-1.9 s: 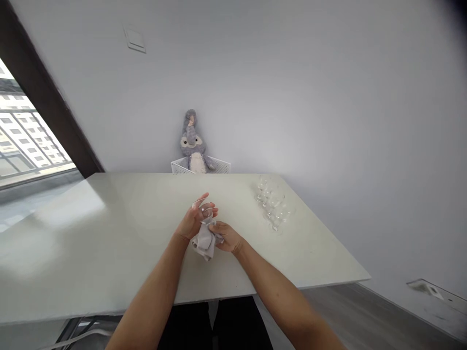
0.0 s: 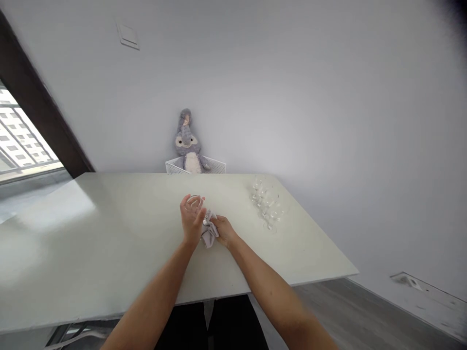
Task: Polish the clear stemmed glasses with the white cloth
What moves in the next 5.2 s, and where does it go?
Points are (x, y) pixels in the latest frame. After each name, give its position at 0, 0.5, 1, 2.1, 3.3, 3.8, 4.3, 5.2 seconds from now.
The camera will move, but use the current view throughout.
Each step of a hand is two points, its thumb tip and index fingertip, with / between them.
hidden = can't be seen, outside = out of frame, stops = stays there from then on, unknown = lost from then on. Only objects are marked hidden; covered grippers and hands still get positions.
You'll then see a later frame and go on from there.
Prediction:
white cloth: (209, 231) (216, 230) (219, 224) (219, 211) (232, 259) (231, 263) (226, 271) (228, 262)
clear stemmed glass: (198, 209) (208, 207) (174, 197) (173, 185) stops
clear stemmed glass: (272, 215) (272, 215) (272, 215) (272, 215) (250, 215) (195, 206) (173, 209) (170, 205)
clear stemmed glass: (266, 206) (266, 206) (266, 206) (266, 206) (250, 202) (194, 196) (174, 199) (172, 195)
left hand: (204, 209)/(191, 196) (214, 214)/(214, 209) (182, 203)/(180, 200) (176, 209)/(166, 203) (224, 244)/(233, 240) (222, 245)/(229, 244) (223, 247)/(230, 236) (219, 241)/(224, 243)
right hand: (209, 215)/(207, 220) (215, 214)/(215, 218) (219, 211)/(220, 216) (215, 217)/(215, 213) (246, 220)/(248, 204) (191, 217)/(193, 201) (173, 212)/(177, 197) (254, 197)/(259, 186)

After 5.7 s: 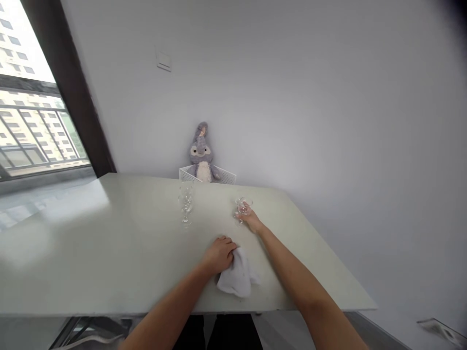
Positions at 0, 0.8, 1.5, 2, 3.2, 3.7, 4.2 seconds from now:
white cloth: (237, 275) (240, 275) (236, 281) (231, 249) (216, 244) (229, 204) (290, 214)
clear stemmed glass: (240, 212) (206, 223) (181, 234) (177, 235) stops
clear stemmed glass: (243, 205) (202, 209) (183, 220) stops
left hand: (231, 252)/(235, 256) (232, 256)/(234, 255) (231, 255)/(236, 248) (216, 239)/(221, 239) (181, 273)/(176, 287) (187, 274)/(182, 288) (186, 275)/(181, 289)
right hand: (237, 215)/(241, 201) (207, 233)/(202, 211) (184, 241)/(180, 224) (238, 230)/(234, 228) (206, 242)/(209, 227) (224, 202)/(225, 197) (282, 211)/(285, 207)

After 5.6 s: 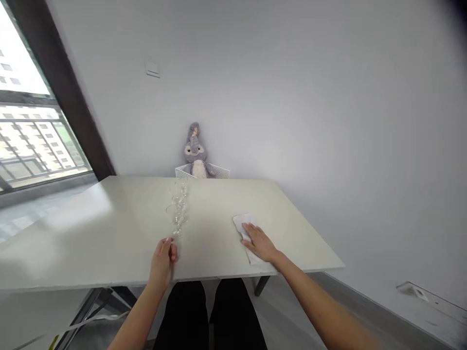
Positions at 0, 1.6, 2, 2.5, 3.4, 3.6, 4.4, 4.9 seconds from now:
white cloth: (250, 238) (230, 211) (224, 222) (228, 221) (226, 239) (229, 231) (221, 236) (223, 235)
clear stemmed glass: (176, 229) (217, 202) (219, 205) (219, 205) (219, 223) (221, 219) stops
right hand: (243, 241)/(242, 226) (234, 203)/(229, 197) (224, 216)/(220, 212) (226, 210)/(221, 211) (229, 229)/(224, 224) (230, 227)/(226, 224) (223, 229)/(220, 227) (226, 228)/(223, 225)

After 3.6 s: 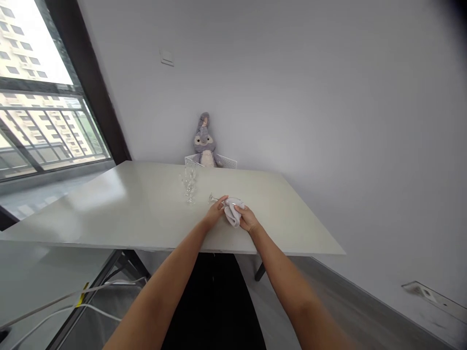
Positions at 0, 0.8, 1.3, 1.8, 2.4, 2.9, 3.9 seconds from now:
white cloth: (233, 212) (225, 216) (227, 216) (236, 210) (241, 220) (251, 226) (223, 223)
clear stemmed glass: (226, 202) (224, 202) (224, 202) (226, 201) (234, 209) (239, 231) (229, 198)
left hand: (229, 207)/(228, 198) (224, 202)/(226, 196) (226, 204)/(227, 196) (230, 207)/(229, 196) (230, 211)/(234, 202) (229, 234)/(224, 241) unknown
right hand: (234, 208)/(230, 205) (227, 210)/(225, 209) (230, 208)/(227, 207) (234, 205)/(231, 203) (244, 211)/(241, 210) (265, 233)/(257, 236) (234, 207)/(227, 207)

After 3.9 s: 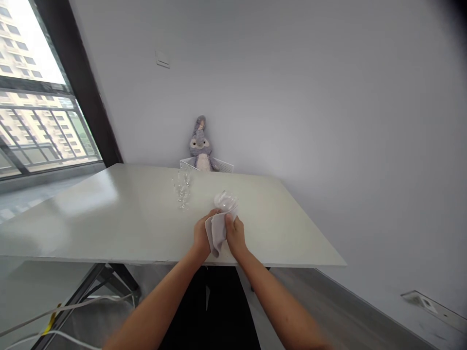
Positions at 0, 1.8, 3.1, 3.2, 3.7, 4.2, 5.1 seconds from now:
white cloth: (217, 231) (226, 218) (221, 205) (221, 204) (223, 219) (217, 216) (230, 234)
clear stemmed glass: (224, 205) (258, 183) stops
clear stemmed glass: (182, 197) (182, 197) (211, 194) (212, 195) (216, 200) (215, 202) (223, 219)
right hand: (229, 215)/(222, 215) (256, 185)/(256, 185) unknown

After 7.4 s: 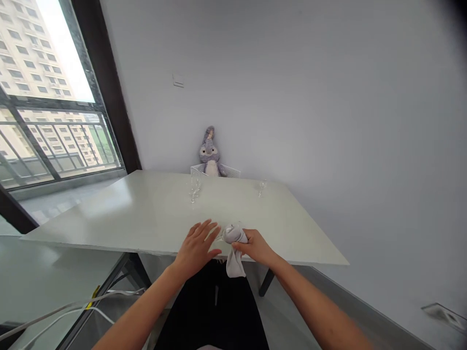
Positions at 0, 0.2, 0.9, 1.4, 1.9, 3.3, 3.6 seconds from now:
white cloth: (235, 250) (238, 254) (236, 238) (224, 224) (234, 216) (234, 216) (226, 214)
clear stemmed glass: (230, 233) (230, 239) (231, 239) (218, 209) (220, 208) (260, 191) (260, 191)
left hand: (217, 246)/(220, 230) (219, 248)/(223, 240) (221, 250)/(223, 242) (217, 225)/(217, 229) (220, 225)/(220, 218) (191, 206)/(192, 205) (184, 194)/(193, 191)
right hand: (232, 245)/(232, 246) (238, 243)/(234, 243) (238, 218)/(231, 224) (221, 223)/(218, 223) (225, 222)/(222, 219) (244, 203)/(241, 203) (225, 228)/(224, 220)

